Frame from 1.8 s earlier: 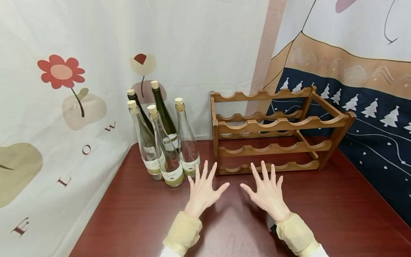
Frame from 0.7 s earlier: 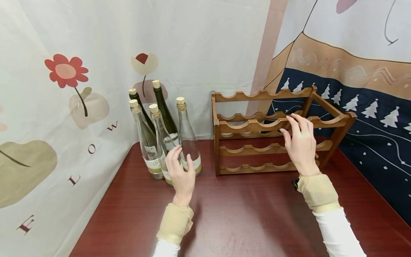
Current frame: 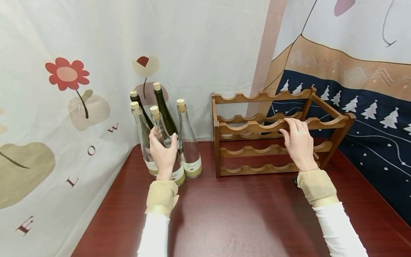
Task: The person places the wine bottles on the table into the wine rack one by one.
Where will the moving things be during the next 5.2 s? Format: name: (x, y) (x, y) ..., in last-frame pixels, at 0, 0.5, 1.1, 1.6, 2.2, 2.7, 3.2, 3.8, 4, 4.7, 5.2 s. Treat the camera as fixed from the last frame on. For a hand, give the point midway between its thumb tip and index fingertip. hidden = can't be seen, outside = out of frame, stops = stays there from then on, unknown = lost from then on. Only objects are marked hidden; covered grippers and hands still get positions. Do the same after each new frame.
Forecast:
clear corked wine bottle with white and green label: (169, 153) (169, 153) (169, 154) (172, 155) (193, 162) (215, 168) (227, 171) (236, 176) (240, 177) (253, 177) (261, 176)
left hand: (158, 130) (161, 133) (161, 136) (167, 138) (191, 146) (219, 155) (236, 163) (245, 169) (248, 171) (255, 176) (245, 181)
right hand: (278, 124) (277, 124) (278, 124) (275, 128) (258, 140) (251, 145) (246, 147) (249, 151) (254, 152) (275, 154) (295, 152)

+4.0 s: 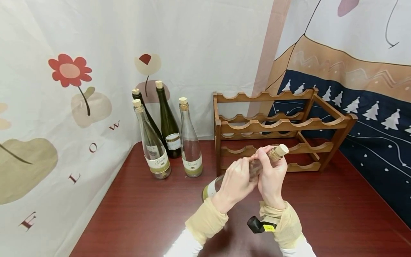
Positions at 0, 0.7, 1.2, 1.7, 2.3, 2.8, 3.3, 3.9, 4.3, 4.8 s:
clear corked wine bottle with white and green label: (241, 176) (254, 176) (262, 175) (262, 176) (260, 175) (252, 172) (251, 175) (255, 177) (257, 179) (261, 182)
left hand: (249, 170) (256, 175) (246, 180) (241, 178) (240, 178) (233, 176) (232, 176) (236, 177) (239, 178) (243, 180)
right hand: (255, 151) (277, 153) (297, 151) (298, 154) (292, 150) (295, 150) (276, 162) (269, 171) (272, 179) (276, 185)

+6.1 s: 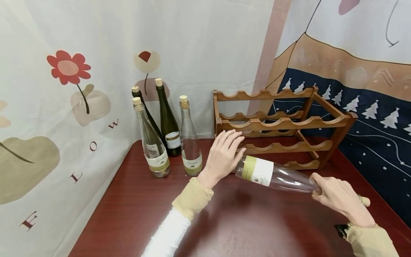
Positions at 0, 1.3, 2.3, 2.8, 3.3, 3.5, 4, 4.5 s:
clear corked wine bottle with white and green label: (292, 181) (342, 186) (348, 187) (338, 181) (322, 171) (318, 169) (310, 163) (306, 157)
left hand: (239, 143) (233, 126) stops
right hand: (308, 191) (367, 205) (367, 209) (355, 203) (334, 192) (330, 190) (323, 185) (313, 182)

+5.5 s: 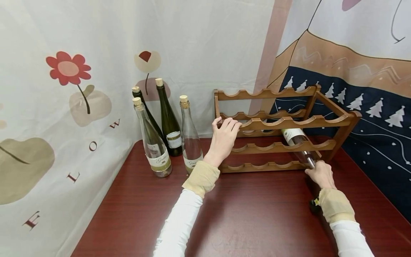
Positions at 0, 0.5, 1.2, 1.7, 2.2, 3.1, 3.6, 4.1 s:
right hand: (306, 173) (304, 171) (308, 165) (308, 167) (310, 173) (309, 174) stops

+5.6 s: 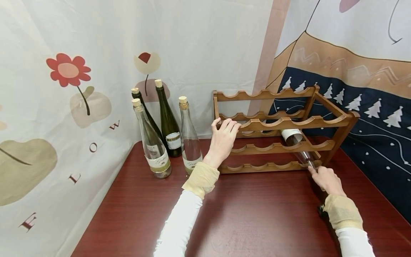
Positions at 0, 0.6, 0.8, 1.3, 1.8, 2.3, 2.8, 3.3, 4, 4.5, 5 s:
clear corked wine bottle with white and green label: (189, 141) (189, 141) (189, 141) (189, 141) (189, 141) (190, 142) (191, 142) (196, 143) (222, 151) (237, 159) (244, 161)
left hand: (233, 127) (232, 125) (226, 123) (192, 125) (185, 136) (186, 137) (187, 139) (192, 141) (218, 152) (234, 159) (240, 161)
right hand: (308, 173) (304, 148) (296, 134) (278, 122) (278, 123) (277, 123) (277, 122) (271, 125) (253, 133) (246, 137) (254, 136)

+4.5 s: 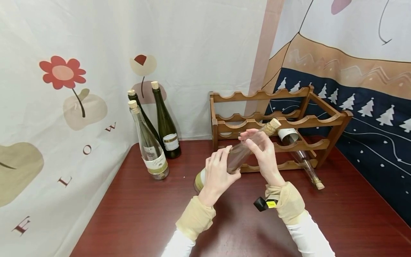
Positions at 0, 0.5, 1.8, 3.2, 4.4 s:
clear corked wine bottle with white and green label: (233, 159) (240, 161) (250, 160) (243, 162) (246, 169)
left hand: (230, 159) (237, 161) (233, 166) (224, 166) (226, 168)
right hand: (241, 136) (250, 136) (272, 141) (256, 158) (262, 168)

